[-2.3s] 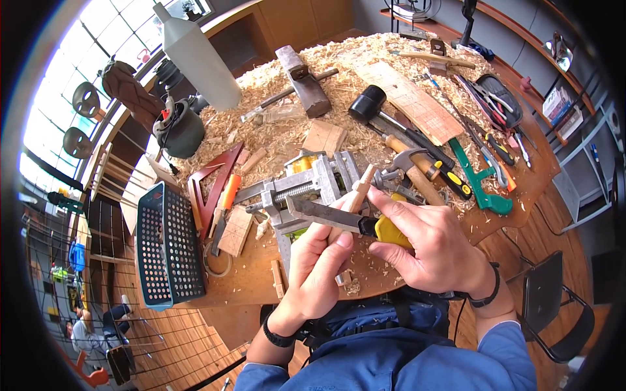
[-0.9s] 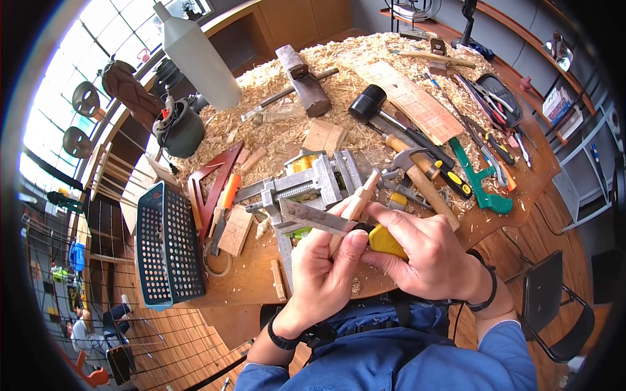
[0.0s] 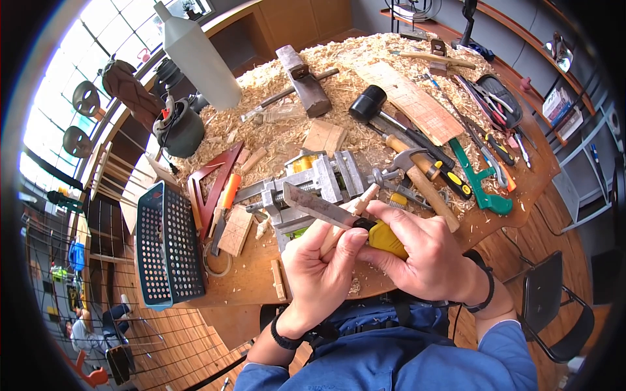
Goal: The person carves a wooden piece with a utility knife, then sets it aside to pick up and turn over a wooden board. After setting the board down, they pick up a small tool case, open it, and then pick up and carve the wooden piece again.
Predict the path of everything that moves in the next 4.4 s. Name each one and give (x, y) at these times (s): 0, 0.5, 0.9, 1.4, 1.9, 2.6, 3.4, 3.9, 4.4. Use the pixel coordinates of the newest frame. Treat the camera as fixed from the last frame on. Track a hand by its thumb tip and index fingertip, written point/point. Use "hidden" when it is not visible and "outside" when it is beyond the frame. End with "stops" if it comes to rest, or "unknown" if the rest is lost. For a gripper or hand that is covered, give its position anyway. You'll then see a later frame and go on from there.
left hand: (357, 233)/(353, 206) (356, 231)/(351, 198) (360, 234)/(350, 196) (362, 240)/(353, 200) (362, 239)/(355, 203) (363, 238)/(356, 203) (361, 236)/(351, 202) (357, 238)/(358, 215) (362, 239)/(359, 220)
right hand: (362, 258)/(371, 201) (362, 263)/(367, 210) (364, 263)/(369, 210) (364, 263)/(367, 209) (363, 264)/(368, 209) (363, 264)/(370, 209) (360, 261)/(369, 208) (360, 270)/(367, 215) (362, 266)/(371, 211)

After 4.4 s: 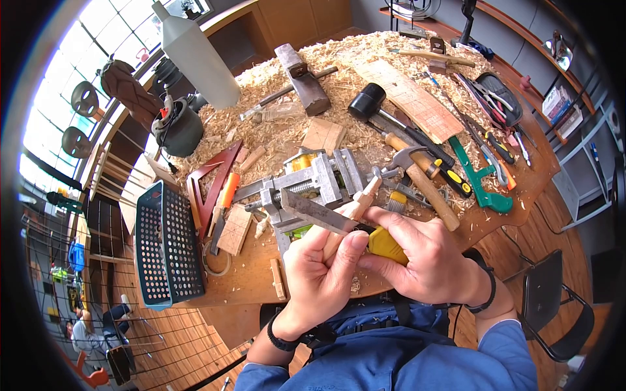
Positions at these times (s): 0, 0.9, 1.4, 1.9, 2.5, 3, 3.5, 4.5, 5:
left hand: (361, 237)/(358, 218) (366, 238)/(353, 198) (364, 236)/(355, 204) (361, 236)/(352, 210) (363, 236)/(356, 202) (365, 238)/(352, 205) (365, 238)/(354, 202) (365, 236)/(356, 213) (365, 235)/(356, 216)

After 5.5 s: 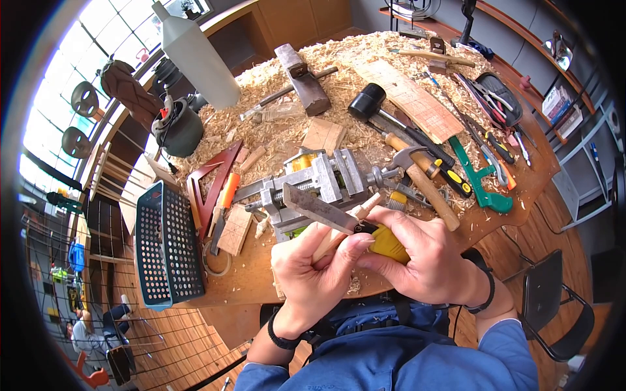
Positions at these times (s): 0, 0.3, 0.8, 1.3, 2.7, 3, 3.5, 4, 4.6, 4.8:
yellow-handled utility knife: (363, 228) (363, 226) (373, 223) (383, 207) (366, 229) (365, 228) (377, 214) (371, 223) (369, 232) (368, 232)
small carved wooden piece: (354, 217) (353, 216) (357, 203) (346, 205) (356, 204) (357, 208) (358, 213) (351, 208) stops
left hand: (365, 234)/(353, 228) (363, 231)/(351, 225) (332, 218)/(348, 216) (329, 214)/(343, 200) (357, 238)/(352, 190) (359, 234)/(348, 190) (350, 233)/(351, 199) (355, 238)/(352, 193) (362, 237)/(351, 193) (361, 242)/(352, 197)
right hand: (360, 263)/(369, 211) (360, 259)/(371, 209) (370, 255)/(378, 208) (374, 241)/(382, 199) (364, 256)/(368, 212) (361, 261)/(368, 213) (370, 247)/(382, 197) (367, 255)/(375, 200) (369, 261)/(374, 207) (368, 262)/(373, 207)

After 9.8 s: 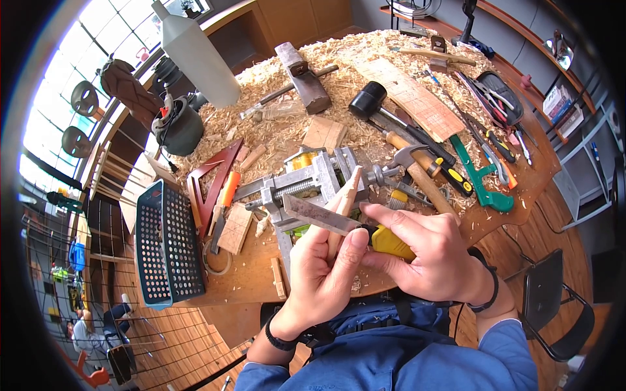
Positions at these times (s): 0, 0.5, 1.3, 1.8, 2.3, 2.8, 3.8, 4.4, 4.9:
yellow-handled utility knife: (366, 230) (366, 229) (366, 229) (366, 227) (366, 230) (367, 226) (368, 224) (366, 223) (377, 221)
left hand: (360, 233)/(349, 190) (357, 232)/(359, 200) (358, 234)/(358, 201) (361, 233)/(356, 205) (364, 237)/(359, 206) (364, 235)/(359, 211) (366, 234)/(356, 198) (364, 231)/(352, 197) (349, 224)/(345, 185)

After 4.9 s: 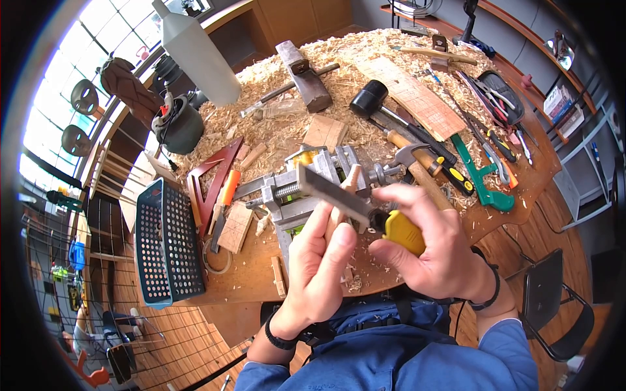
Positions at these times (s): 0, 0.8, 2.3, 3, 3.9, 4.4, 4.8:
yellow-handled utility knife: (379, 220) (370, 222) (367, 225) stops
left hand: (350, 223)/(347, 184) (336, 228)/(340, 189) (358, 235)/(341, 185) stops
right hand: (370, 249)/(383, 195) (372, 249)/(373, 207) (370, 249)/(368, 209) (366, 258)/(366, 213) stops

